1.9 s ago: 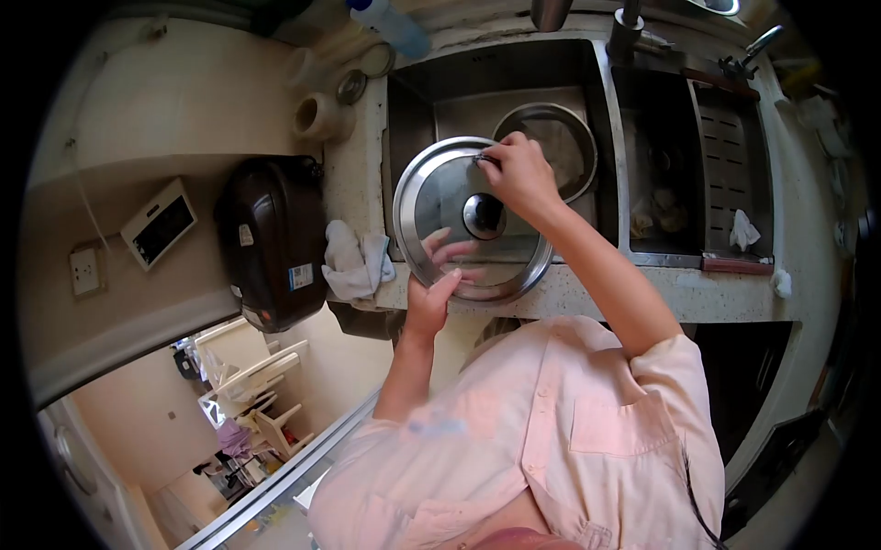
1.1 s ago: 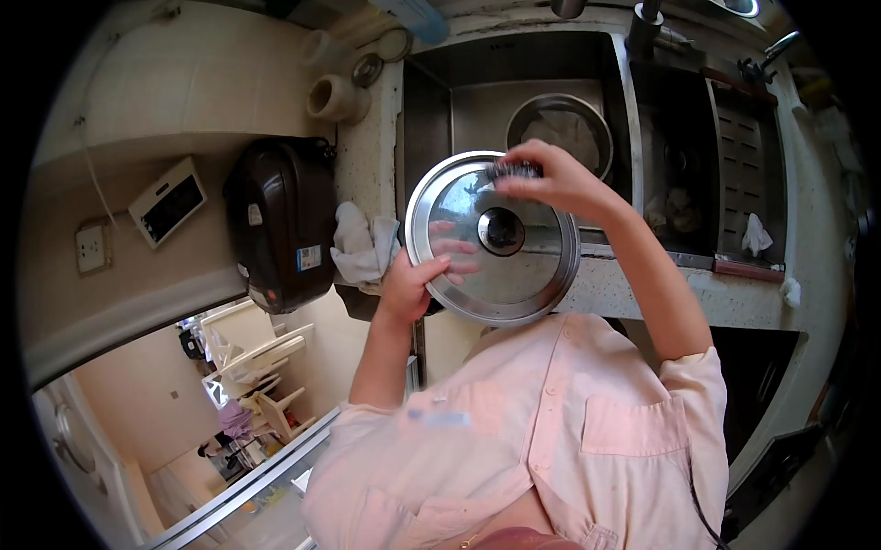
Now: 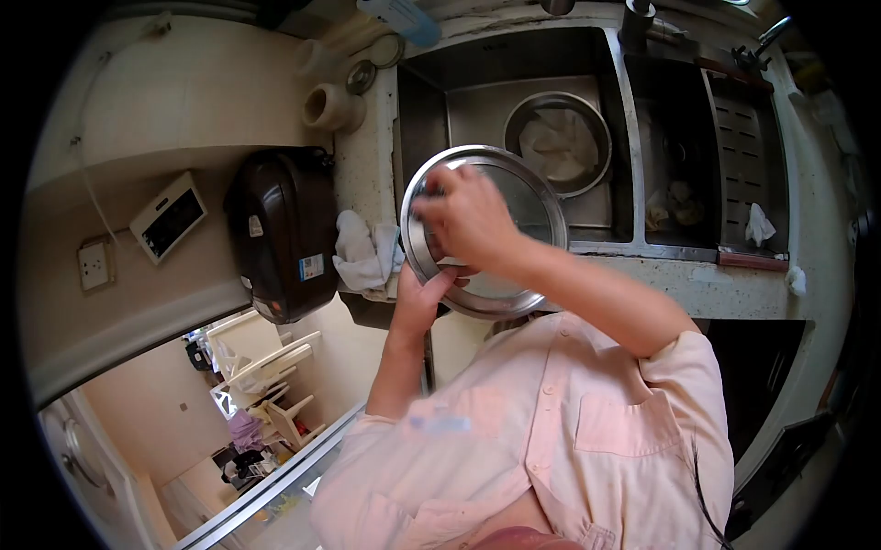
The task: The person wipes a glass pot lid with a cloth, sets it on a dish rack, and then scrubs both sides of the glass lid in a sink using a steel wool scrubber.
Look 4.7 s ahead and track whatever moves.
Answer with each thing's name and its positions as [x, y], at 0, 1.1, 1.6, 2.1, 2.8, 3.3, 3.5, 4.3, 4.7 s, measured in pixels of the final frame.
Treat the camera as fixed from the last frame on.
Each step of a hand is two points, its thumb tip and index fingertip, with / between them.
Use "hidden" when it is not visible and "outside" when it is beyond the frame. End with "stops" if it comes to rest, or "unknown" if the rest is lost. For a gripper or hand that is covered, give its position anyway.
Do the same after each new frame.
glass pot lid with steel rim: [485, 231] [434, 183] [469, 176] [474, 182] [459, 173] [428, 167] [435, 169] [455, 175] [452, 177]
steel wool scrubber: [429, 201] hidden [400, 158] [434, 94] [491, 117] [516, 129] [524, 133] [410, 160] [418, 143]
left hand: [456, 269]/[451, 242] [409, 208]/[406, 192] [443, 205]/[437, 185] [441, 202]/[440, 186] [436, 197]/[429, 180] [396, 197]/[395, 185] [411, 195]/[407, 182] [426, 201]/[423, 185] [419, 204]/[417, 188]
right hand: [433, 217]/[425, 213] [546, 164]/[550, 158] [405, 153]/[406, 134] [422, 90]/[438, 81] [399, 153]/[405, 140] [551, 154]/[551, 142] [533, 144]/[535, 131] [427, 173]/[410, 163] [432, 151]/[417, 144]

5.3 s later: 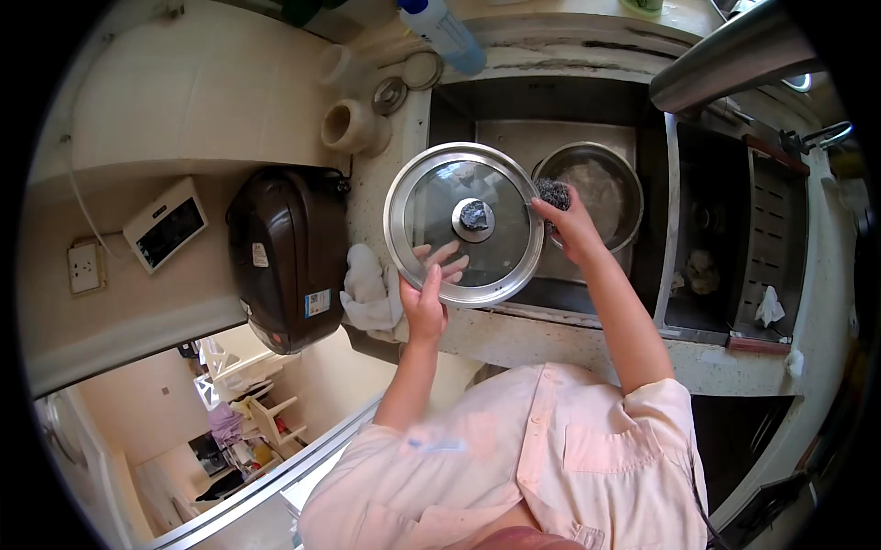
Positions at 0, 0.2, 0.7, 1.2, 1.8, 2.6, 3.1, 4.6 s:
glass pot lid with steel rim: [465, 224] [478, 230] [491, 256] [495, 264] [513, 262] [514, 266] [483, 249] [505, 324]
steel wool scrubber: [552, 195] [558, 197] [564, 186] [568, 176] [473, 237] [505, 204] hidden [508, 273]
left hand: [436, 267]/[426, 247] [443, 276]/[441, 250] [446, 269]/[447, 245] [456, 273]/[459, 250] [478, 287]/[481, 260] [474, 284]/[476, 259] [450, 269]/[449, 244] [472, 339]/[469, 308]
right hand: [534, 202]/[550, 188] [544, 206]/[548, 189] [574, 188]/[578, 174] [573, 181]/[576, 169] [492, 246]/[470, 226] [523, 212]/[501, 200] [592, 213]/[602, 204] [501, 282]/[504, 261]

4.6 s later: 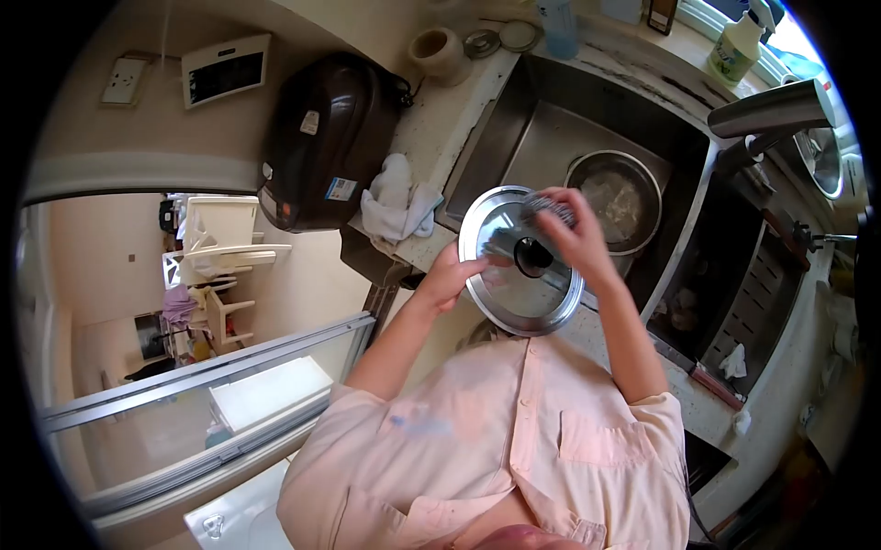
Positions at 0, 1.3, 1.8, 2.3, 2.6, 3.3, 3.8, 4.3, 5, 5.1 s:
glass pot lid with steel rim: [522, 260] [531, 241] [534, 237] [542, 232] [536, 220] [551, 222] [547, 214] [533, 204] [511, 226] [510, 223]
steel wool scrubber: [546, 212] [513, 205] [519, 194] [515, 199] [530, 193] [506, 209] [502, 198] [585, 162] [560, 169] [556, 170]
left hand: [489, 261]/[494, 235] [498, 248]/[506, 215] [501, 243]/[506, 217] [504, 234]/[512, 207] [501, 228]/[508, 202] [513, 226]/[523, 199] [504, 224]/[510, 194] [496, 218]/[500, 195] [471, 222]/[479, 208] [471, 223]/[477, 206]
right hand: [540, 215]/[545, 202] [499, 214]/[497, 205] [498, 221]/[494, 213] [508, 205]/[505, 198] [526, 190]/[526, 181] [493, 204]/[495, 198] [486, 193]/[489, 192] [573, 163]/[574, 151] [603, 222]/[610, 213] [602, 217]/[610, 212]

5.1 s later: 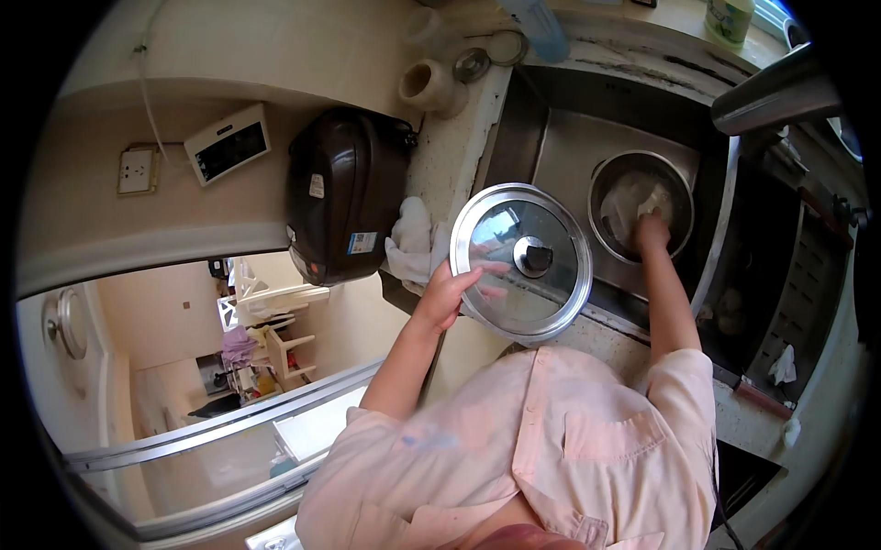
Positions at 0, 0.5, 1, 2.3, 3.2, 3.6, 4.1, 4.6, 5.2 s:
glass pot lid with steel rim: [522, 263] [545, 261] [547, 265] [544, 243] [541, 240] [552, 242] [537, 223] [549, 262] [546, 264]
steel wool scrubber: [559, 199] [535, 213] [509, 222] [507, 233] [549, 216] [555, 141] [616, 190] [609, 201] [610, 191]
left hand: [479, 270]/[486, 248] [502, 263]/[503, 236] [505, 273]/[508, 239] [502, 257]/[503, 226] [507, 253]/[507, 225] [511, 263]/[513, 235] [473, 224]/[493, 214] [509, 269]/[522, 238] [505, 267]/[514, 241]
right hand: [634, 224]/[642, 216] [529, 215]/[534, 198] [504, 243]/[495, 228] [500, 261]/[491, 251] [546, 223]/[545, 201] [546, 138]/[555, 135] [598, 191]/[595, 178] [604, 189]/[609, 185] [610, 202]/[608, 178]

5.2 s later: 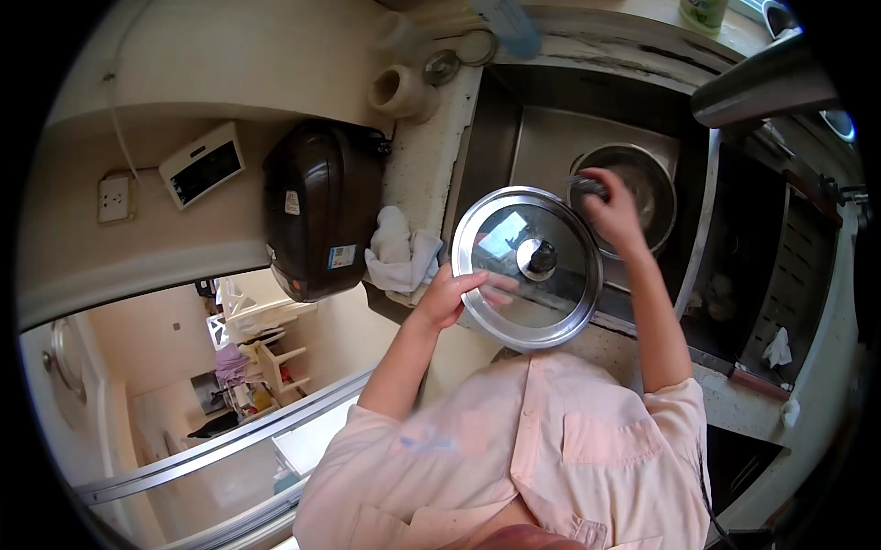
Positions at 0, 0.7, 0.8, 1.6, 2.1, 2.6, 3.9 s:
glass pot lid with steel rim: [527, 268] [545, 268] [544, 265] [545, 261] [548, 259] [544, 256] [521, 241]
steel wool scrubber: [589, 188] [500, 246] [495, 256] [506, 251] [507, 213] [491, 222] [572, 191]
left hand: [485, 275]/[493, 247] [500, 285]/[505, 253] [498, 282]/[504, 252] [504, 279]/[514, 249] [508, 275]/[517, 248] [498, 273]/[504, 246] [490, 260]/[489, 226]
right hand: [589, 199]/[586, 175] [506, 269]/[487, 250] [511, 279]/[485, 261] [519, 264]/[495, 252] [511, 227]/[501, 208] [499, 229]/[489, 218] [570, 199]/[565, 184]

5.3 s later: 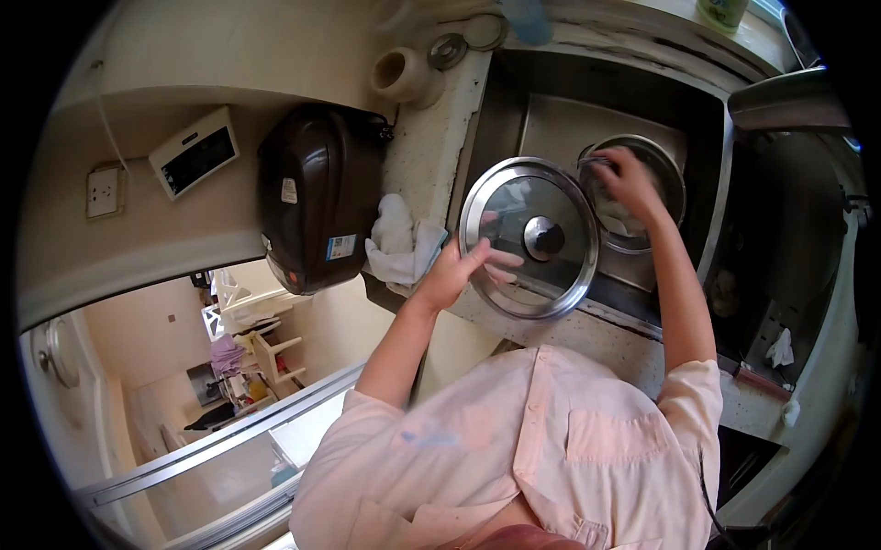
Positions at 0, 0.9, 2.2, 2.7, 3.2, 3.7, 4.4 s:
glass pot lid with steel rim: [529, 239] [537, 231] [549, 271] [550, 266] [549, 269] [550, 265] [547, 256]
steel wool scrubber: [597, 170] [596, 167] [521, 245] [514, 234] [508, 238] [499, 241] [503, 214]
left hand: [488, 243]/[495, 218] [498, 254]/[497, 218] [509, 279]/[521, 255] [513, 279]/[521, 256] [506, 289]/[516, 258] [498, 279]/[506, 252] [503, 273]/[510, 250]
right hand: [598, 169]/[595, 159] [590, 169]/[590, 157] [527, 260]/[526, 229] [512, 259]/[508, 239] [505, 258]/[499, 249] [495, 262]/[489, 257] [501, 222]/[498, 207]

